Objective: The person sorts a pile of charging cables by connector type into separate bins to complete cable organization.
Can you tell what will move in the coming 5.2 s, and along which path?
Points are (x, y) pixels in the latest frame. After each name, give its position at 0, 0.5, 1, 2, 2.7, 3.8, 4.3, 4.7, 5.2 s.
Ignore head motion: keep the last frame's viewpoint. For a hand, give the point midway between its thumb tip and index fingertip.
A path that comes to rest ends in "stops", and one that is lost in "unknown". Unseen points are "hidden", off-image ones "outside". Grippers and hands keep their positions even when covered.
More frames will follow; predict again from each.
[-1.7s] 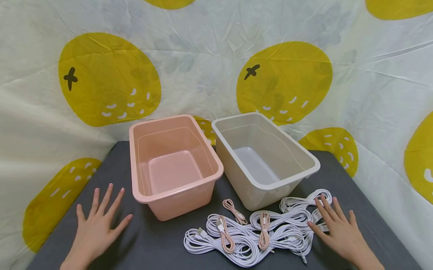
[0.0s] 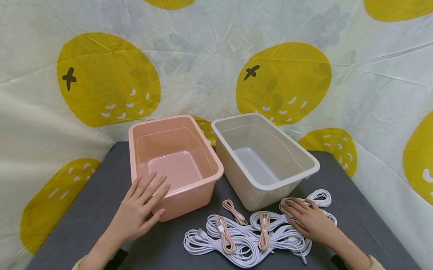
coiled white charging cable: (288, 219) (289, 219) (291, 220) (293, 220) (301, 214) (321, 208) (332, 198) (342, 181) (327, 157)
right hand: (289, 214) (285, 220) (283, 220) (285, 220) (293, 218) (315, 212) (327, 201) (338, 185) (324, 160)

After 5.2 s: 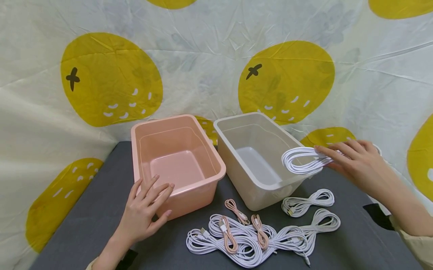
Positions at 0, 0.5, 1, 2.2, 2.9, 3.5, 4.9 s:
coiled white charging cable: (330, 157) (303, 136) (287, 132) (267, 129) (252, 156) stops
right hand: (328, 160) (301, 139) (284, 135) (266, 133) (277, 136) (292, 140) (318, 188)

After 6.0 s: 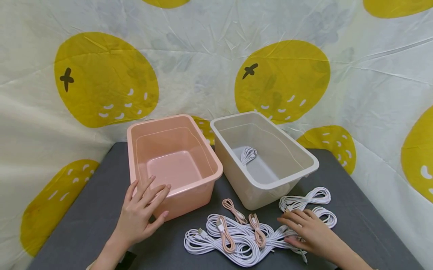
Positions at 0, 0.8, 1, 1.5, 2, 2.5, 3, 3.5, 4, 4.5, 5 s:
coiled white charging cable: (274, 239) (274, 240) (274, 239) (275, 240) (281, 238) (288, 233) (300, 219) (311, 206) (321, 191) (318, 165) (300, 146)
right hand: (284, 231) (276, 243) (277, 243) (278, 242) (285, 238) (294, 232) (309, 219) (321, 207) (336, 192) (331, 166) (312, 146)

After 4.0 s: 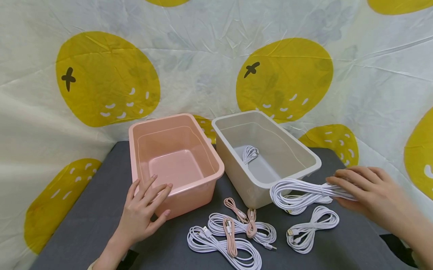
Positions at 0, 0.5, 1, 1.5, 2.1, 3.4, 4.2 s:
coiled white charging cable: (323, 191) (320, 164) (302, 145) (289, 134) (278, 124) (257, 162) (257, 162)
right hand: (338, 191) (334, 165) (314, 145) (299, 134) (285, 124) (275, 122) (289, 128)

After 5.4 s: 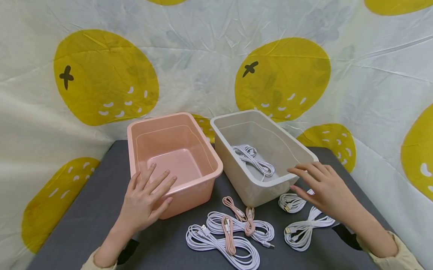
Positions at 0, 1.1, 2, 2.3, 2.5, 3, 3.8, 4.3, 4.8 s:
coiled white charging cable: (240, 226) (240, 226) (240, 226) (240, 226) (241, 226) (244, 225) (252, 222) (266, 218) (279, 214)
right hand: (296, 180) (270, 222) (260, 233) (258, 233) (257, 231) (260, 227) (263, 226) (277, 220) (283, 215)

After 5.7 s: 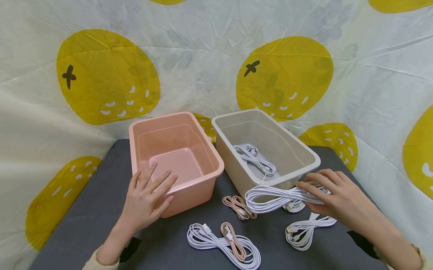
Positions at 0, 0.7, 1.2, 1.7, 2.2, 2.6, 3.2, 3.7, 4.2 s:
coiled white charging cable: (295, 195) (300, 157) (289, 134) (281, 117) (274, 108) (264, 123) (260, 157) stops
right hand: (307, 195) (315, 158) (300, 133) (291, 117) (282, 107) (277, 109) (283, 112) (293, 121) (291, 145)

